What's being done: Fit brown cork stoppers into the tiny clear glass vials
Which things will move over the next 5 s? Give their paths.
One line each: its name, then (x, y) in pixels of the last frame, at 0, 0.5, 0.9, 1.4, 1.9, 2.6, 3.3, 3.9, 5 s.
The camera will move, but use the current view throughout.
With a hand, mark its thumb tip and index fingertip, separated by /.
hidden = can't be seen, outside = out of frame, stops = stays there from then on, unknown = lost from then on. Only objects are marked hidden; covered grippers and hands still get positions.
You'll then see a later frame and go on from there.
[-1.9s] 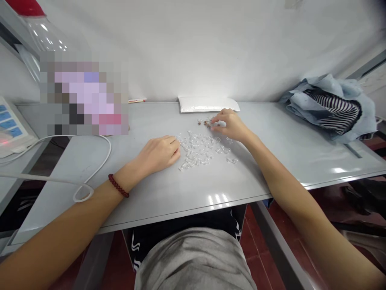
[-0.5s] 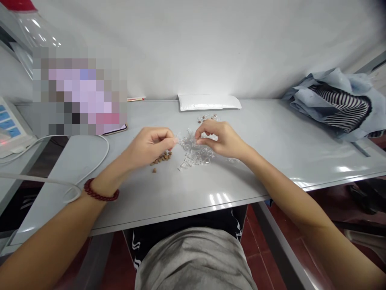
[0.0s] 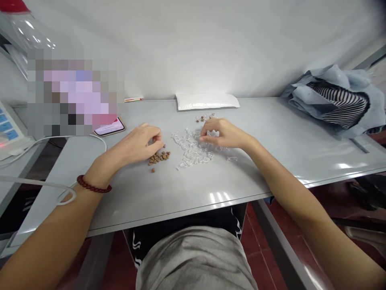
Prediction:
tiny clear glass vial: hidden hidden hidden hidden (206, 125) (183, 142) hidden hidden hidden
left hand: (163, 143)/(158, 147) (175, 157)/(170, 161) (174, 147)/(169, 155) (174, 140)/(165, 153) (176, 140)/(170, 150) (183, 140)/(171, 154) (179, 151)/(171, 157) (177, 143)/(168, 153) (170, 150)/(166, 153)
right hand: (201, 138)/(203, 140) (217, 123)/(216, 119) (216, 125)/(212, 119) (215, 128)/(203, 125) (208, 127)/(204, 130) (189, 150)/(187, 155) (214, 119)/(209, 115) (218, 121)/(214, 122) (202, 127)/(200, 125)

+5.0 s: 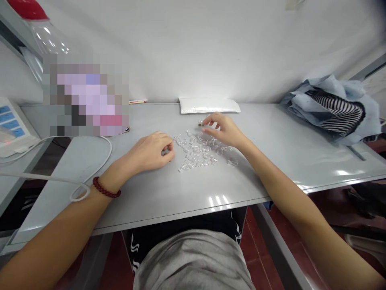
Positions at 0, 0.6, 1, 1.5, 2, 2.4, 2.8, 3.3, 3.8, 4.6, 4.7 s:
tiny clear glass vial: hidden hidden (207, 131) (186, 143) (196, 145) hidden hidden hidden hidden hidden hidden
tiny clear glass vial: hidden hidden hidden hidden hidden hidden (208, 126) (199, 141) hidden hidden hidden
tiny clear glass vial: hidden hidden hidden (212, 117) (212, 117) (212, 117) (212, 117) (212, 117) (214, 117) (188, 146) (197, 148)
left hand: (173, 152)/(168, 154) (183, 148)/(176, 151) (183, 145)/(178, 149) (186, 140)/(180, 153) (182, 148)/(178, 154) (176, 152)/(174, 152) (183, 142)/(180, 147) (181, 147)/(175, 156) (170, 149)/(169, 148) (187, 145)/(178, 158) (184, 144)/(176, 157)
right hand: (205, 131)/(202, 128) (204, 128)/(196, 130) (211, 132)/(206, 134) (192, 143)/(190, 147) (197, 149)/(198, 148) (217, 127)/(213, 124) (210, 128)/(205, 129) (200, 143)/(200, 144) (219, 122)/(211, 121) (194, 150)/(196, 153) (202, 150)/(202, 153)

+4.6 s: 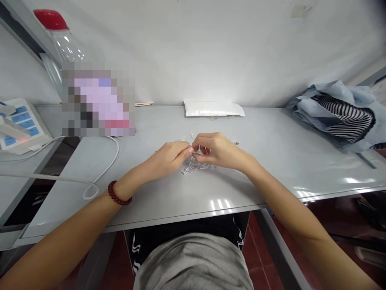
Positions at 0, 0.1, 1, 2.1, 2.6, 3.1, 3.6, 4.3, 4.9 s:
tiny clear glass vial: (192, 149) (201, 151) hidden hidden hidden hidden hidden hidden hidden
tiny clear glass vial: hidden hidden hidden hidden hidden (240, 147) (197, 149) (200, 147) hidden
left hand: (191, 148)/(182, 160) (188, 147)/(180, 160) (178, 149)/(177, 152) (176, 152)/(167, 158) (177, 155)/(164, 158) (183, 152)/(174, 159) (195, 146)/(189, 157) (179, 154)/(180, 152) (178, 159)/(178, 162)
right hand: (198, 153)/(199, 156) (205, 153)/(205, 156) (225, 130)/(220, 130) (211, 135)/(207, 135) (233, 140)/(228, 141) (249, 147)/(242, 143) (204, 153)/(198, 153) (206, 149)/(198, 149) (193, 163)/(191, 161)

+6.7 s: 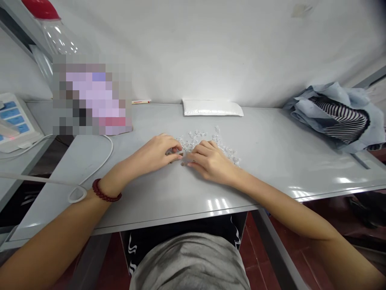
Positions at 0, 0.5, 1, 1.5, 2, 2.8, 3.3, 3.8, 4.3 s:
left hand: (182, 154)/(180, 154) (184, 154)/(183, 158) (184, 152)/(183, 156) (186, 153)/(188, 154) (193, 151)/(193, 151) (174, 155)/(174, 155) (179, 155)/(178, 162) (191, 154)/(192, 155) (196, 158)/(191, 158)

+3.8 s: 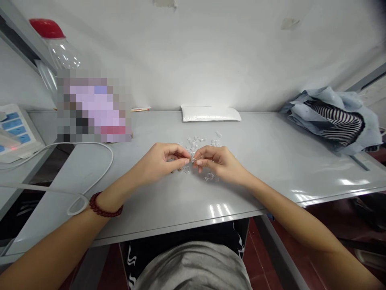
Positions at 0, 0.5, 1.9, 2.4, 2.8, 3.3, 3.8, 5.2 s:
tiny clear glass vial: hidden hidden hidden (196, 164) (196, 165) (194, 166) (194, 172) hidden
left hand: (189, 160)/(190, 161) (194, 164)/(190, 164) (175, 163)/(173, 167) (174, 164)/(174, 168) (191, 165)/(196, 167) (193, 167)/(192, 166) (194, 169)/(186, 167) (196, 172)/(193, 174)
right hand: (197, 161)/(194, 163) (198, 163)/(194, 166) (209, 178)/(207, 182) (199, 168)/(194, 167) (197, 170)/(191, 169) (197, 167)/(191, 167) (196, 174)/(193, 173) (199, 170)/(196, 168)

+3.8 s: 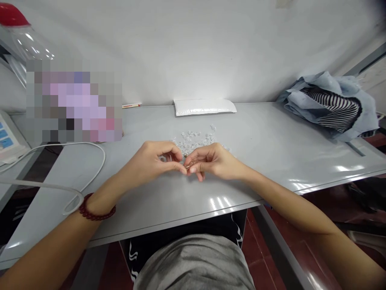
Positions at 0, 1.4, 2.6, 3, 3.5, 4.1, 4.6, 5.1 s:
tiny clear glass vial: hidden hidden hidden hidden hidden (200, 162) (196, 151) (193, 157)
left hand: (187, 164)/(180, 163) (189, 168)/(187, 170) (182, 164)/(174, 163) (164, 157)/(160, 161) (162, 162)/(162, 164) (174, 157)/(178, 160) (186, 159)/(189, 161) (191, 161)/(191, 164)
right hand: (190, 170)/(186, 169) (192, 165)/(190, 163) (192, 168)/(189, 168) (197, 155)/(194, 156) (210, 161)/(203, 159) (206, 162)/(196, 163) (196, 152)/(194, 150) (193, 155)/(191, 154)

